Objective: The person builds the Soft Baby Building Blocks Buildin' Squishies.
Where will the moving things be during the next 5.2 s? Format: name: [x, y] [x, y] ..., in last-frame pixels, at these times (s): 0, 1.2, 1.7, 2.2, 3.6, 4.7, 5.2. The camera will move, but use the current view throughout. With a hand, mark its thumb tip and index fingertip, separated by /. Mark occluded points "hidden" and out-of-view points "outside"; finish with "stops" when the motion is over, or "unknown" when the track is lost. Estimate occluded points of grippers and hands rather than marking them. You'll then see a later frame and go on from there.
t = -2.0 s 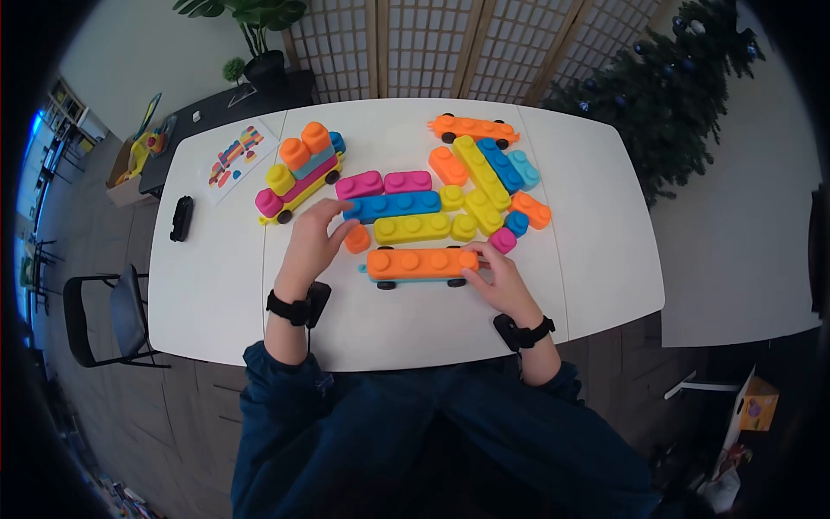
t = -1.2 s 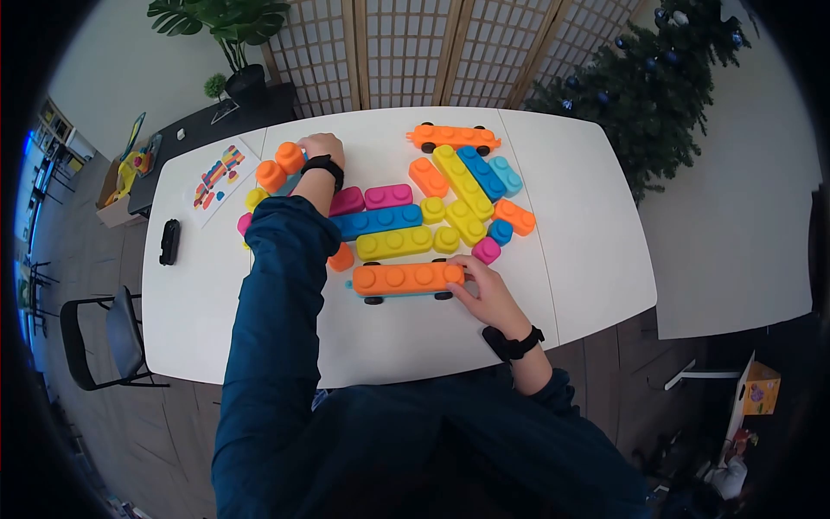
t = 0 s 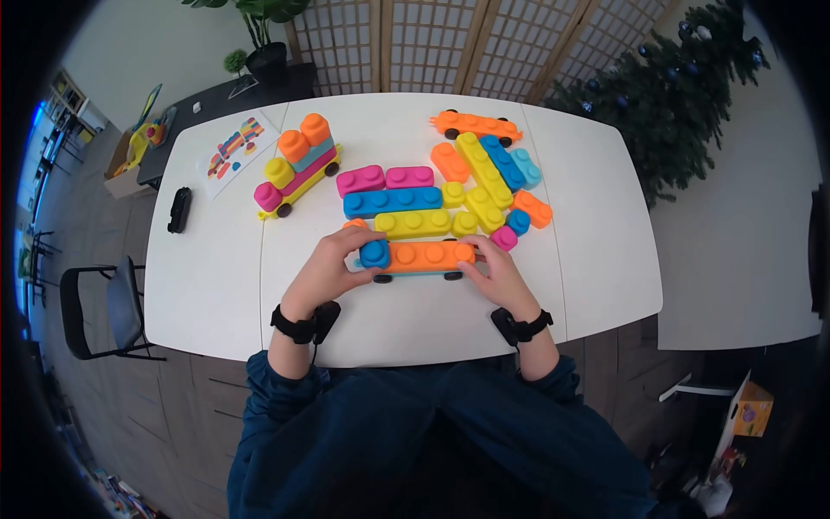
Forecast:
yellow three-stud block: [412, 223] [412, 223] [413, 224] [439, 242] stops
left hand: [375, 269]/[383, 234] [372, 260]/[367, 235] [374, 260]/[367, 235] [373, 257]/[368, 232] [374, 257]/[370, 229] [344, 183]/[345, 163] [341, 188]/[341, 166]
right hand: [459, 262]/[462, 237] [460, 252]/[462, 231] [442, 221]/[443, 206] [476, 241]/[480, 223] [466, 252]/[470, 232] stops

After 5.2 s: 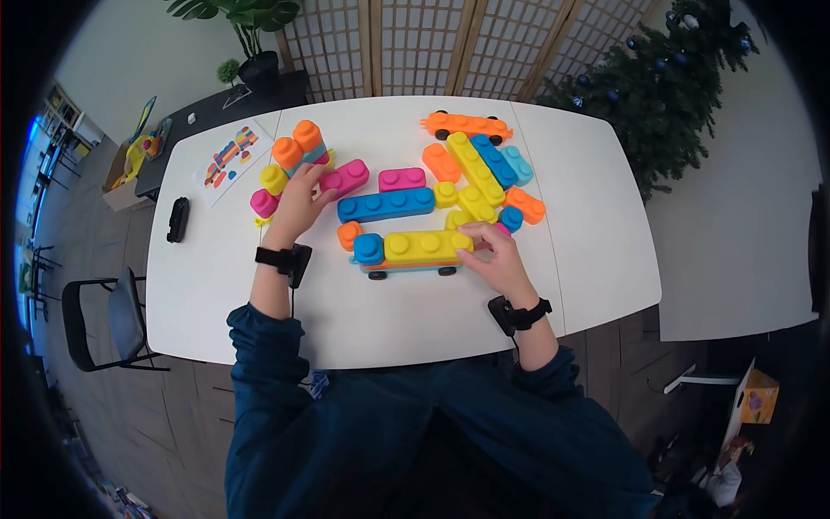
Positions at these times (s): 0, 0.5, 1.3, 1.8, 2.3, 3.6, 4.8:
yellow three-stud block: [428, 245] [422, 244] [418, 244] [404, 255] stops
pink two-stud block: [344, 178] [377, 239] [372, 242] [371, 243] [367, 245] [371, 240] [366, 251]
pink two-stud block: [402, 179] [402, 179] [402, 179] [402, 179] [401, 178] [438, 238] [437, 238]
left hand: [334, 192]/[334, 170] [353, 251]/[364, 223] [371, 257]/[369, 223] [376, 254]/[367, 226] [374, 254]/[366, 224] [375, 254]/[366, 225] [354, 216]/[357, 192]
right hand: [458, 249]/[462, 229] [453, 249]/[455, 228] [452, 250]/[454, 227] [432, 195]/[430, 176] [416, 178]/[418, 167] [456, 243]/[457, 222] [451, 246]/[451, 220]

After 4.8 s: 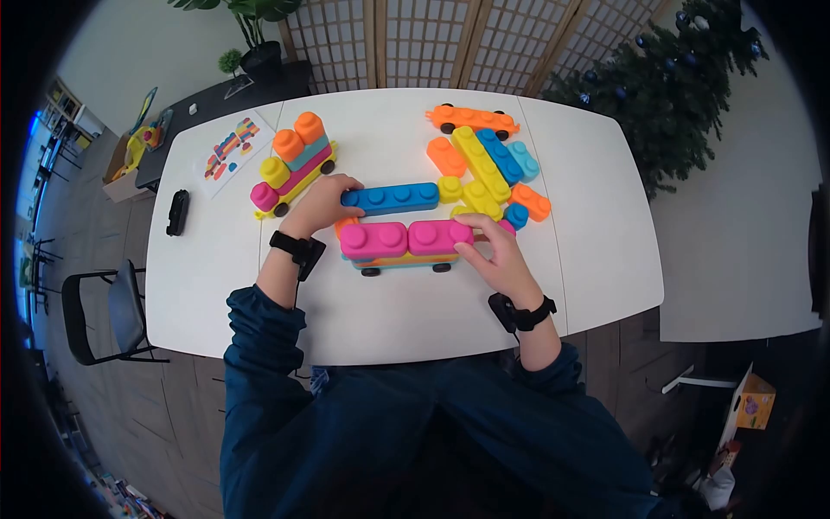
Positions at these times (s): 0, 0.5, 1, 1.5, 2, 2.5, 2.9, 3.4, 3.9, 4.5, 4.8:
teal wheeled wagon with long orange block: [406, 263] [406, 263] [406, 263] [406, 263] [406, 263] [406, 263] [406, 263] [406, 263] [404, 264] [395, 153] [392, 117]
small blue one-stud block: hidden hidden hidden hidden hidden hidden hidden hidden hidden [347, 136] [355, 107]
yellow three-stud block: [423, 258] [423, 258] [423, 258] [423, 258] [423, 258] [423, 258] [423, 258] [423, 258] [415, 261] [408, 138] [404, 105]
pink two-stud block: [373, 239] [373, 239] [373, 239] [373, 239] [373, 239] [373, 239] [373, 239] [373, 239] [374, 257] [357, 120] [363, 95]
pink two-stud block: [441, 236] [433, 250] [433, 250] [433, 250] [433, 250] [433, 250] [433, 250] [433, 250] [440, 253] [436, 126] [425, 97]
long blue four-stud block: [390, 199] [400, 195] [406, 228] [404, 232] [405, 234] [410, 232] [410, 232] [411, 231] [409, 233] [403, 94] [397, 74]
small orange one-stud block: hidden hidden hidden hidden hidden [339, 229] [321, 212] [350, 232] [350, 230] [336, 68] [347, 61]
left hand: [357, 209]/[360, 186] [353, 219]/[354, 183] [363, 250]/[362, 211] [362, 254]/[360, 214] [357, 249]/[358, 215] [346, 233]/[350, 207] [328, 222]/[328, 180] [357, 252]/[361, 204] [358, 266]/[351, 218] [344, 131]/[324, 88] [356, 97]/[342, 74]
right hand: [455, 244]/[455, 217] [465, 225]/[478, 177] [460, 235]/[470, 200] stops

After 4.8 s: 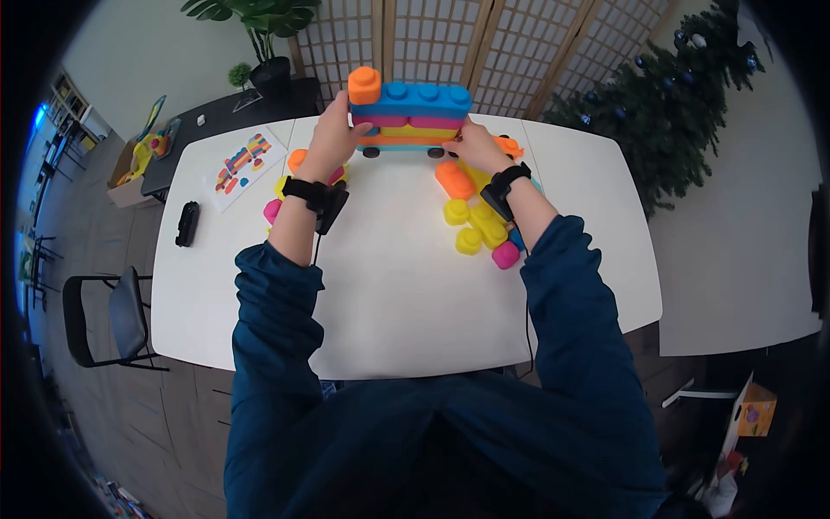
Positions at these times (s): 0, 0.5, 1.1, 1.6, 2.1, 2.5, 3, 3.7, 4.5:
teal wheeled wagon with long orange block: [405, 141] [402, 165] stops
small blue one-stud block: [371, 131] [370, 155] stops
yellow three-stud block: [419, 132] [414, 155] stops
pink two-stud block: [380, 121] [380, 145] stops
pink two-stud block: [437, 123] [429, 144] stops
long blue four-stud block: [411, 100] [404, 123] stops
small orange one-stud block: [364, 86] [361, 111] stops
yellow wagon with stacked blocks: [293, 184] [293, 184] [306, 186] stops
orange wheeled wagon base: [507, 147] [507, 147] [507, 147] [507, 147] [477, 138] [471, 137] [523, 85] [422, 274] [440, 271]
left hand: [370, 121]/[357, 97] [365, 142]/[355, 120] [303, 175]/[293, 149] [307, 174]/[302, 151] [336, 201]/[326, 170] [335, 230]/[328, 205] [331, 242]/[323, 218] [389, 294]/[384, 247] [403, 283]/[402, 253]
right hand: [442, 143]/[449, 112] [439, 162]/[442, 143] [440, 166]/[441, 146] [440, 167]/[442, 146] [492, 141]/[489, 125] [480, 153]/[478, 133] [529, 115]/[533, 87] [437, 285]/[426, 258] [521, 193]/[532, 186]

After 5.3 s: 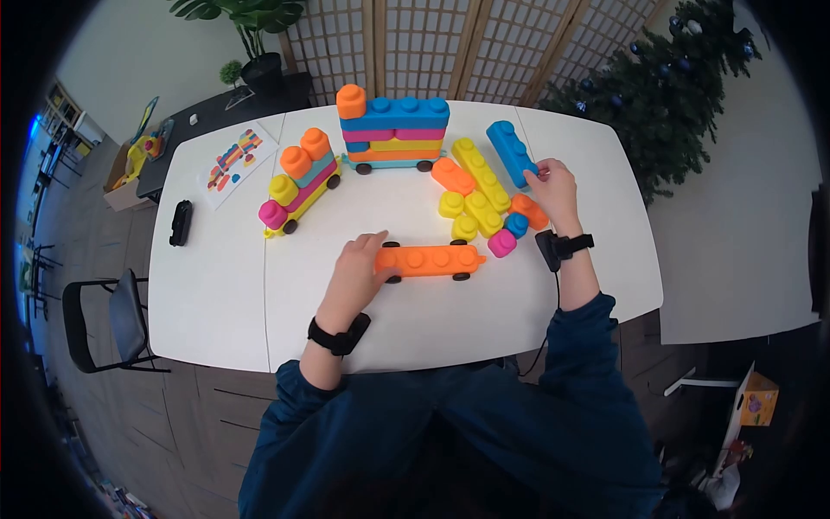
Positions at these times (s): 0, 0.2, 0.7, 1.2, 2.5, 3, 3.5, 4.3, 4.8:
blue three-stud block: [512, 153] [496, 162] [413, 255] stops
small yellow one-stud block: [464, 227] [464, 227] [464, 227] [464, 227] [464, 226] [466, 254] stops
left hand: [391, 266]/[384, 228] [374, 259]/[355, 207] [383, 267]/[383, 237] [383, 268]/[384, 239] [388, 269]/[388, 242] [387, 268]/[388, 241] [388, 269]/[388, 242] [386, 266]/[383, 240] [385, 263]/[383, 237]
right hand: [524, 171]/[535, 167] [520, 186]/[529, 172] [447, 264]/[449, 244] [445, 263]/[445, 244] [470, 230]/[470, 214] [475, 257]/[470, 240] [468, 261]/[465, 242] [482, 247]/[484, 226] [540, 215]/[548, 206]

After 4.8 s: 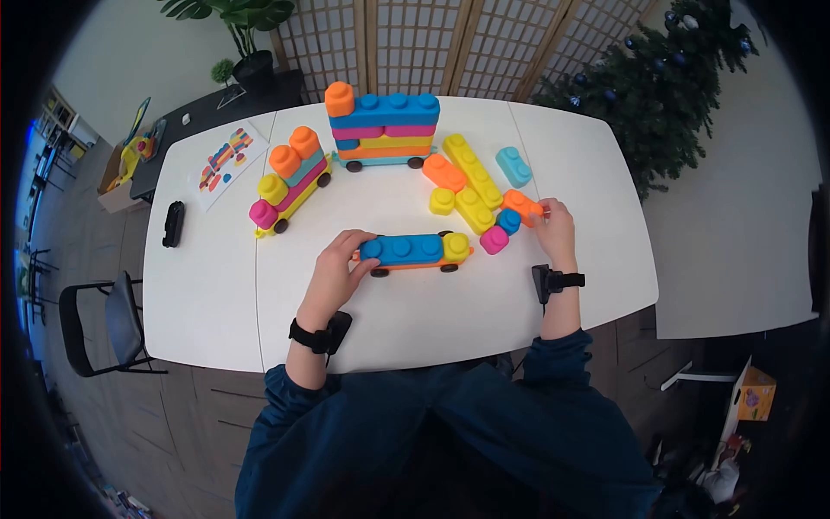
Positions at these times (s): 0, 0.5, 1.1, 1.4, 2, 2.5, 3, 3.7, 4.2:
orange two-stud block: [523, 208] [415, 226] [389, 244] stops
orange two-stud block: [445, 174] [445, 174] [445, 174] [445, 174] [445, 174] [441, 171] [451, 200] [443, 242] [443, 244]
left hand: [376, 261]/[373, 235] [378, 263]/[365, 214] [373, 262]/[364, 231] [370, 264]/[363, 233] [383, 254]/[376, 227] stops
right hand: [533, 210]/[541, 201] [436, 234]/[443, 210] [404, 251]/[405, 225] [400, 253]/[403, 228] [429, 222]/[434, 199] [452, 182]/[463, 170] [466, 202]/[472, 186] [448, 251]/[440, 226] [445, 254]/[435, 229]

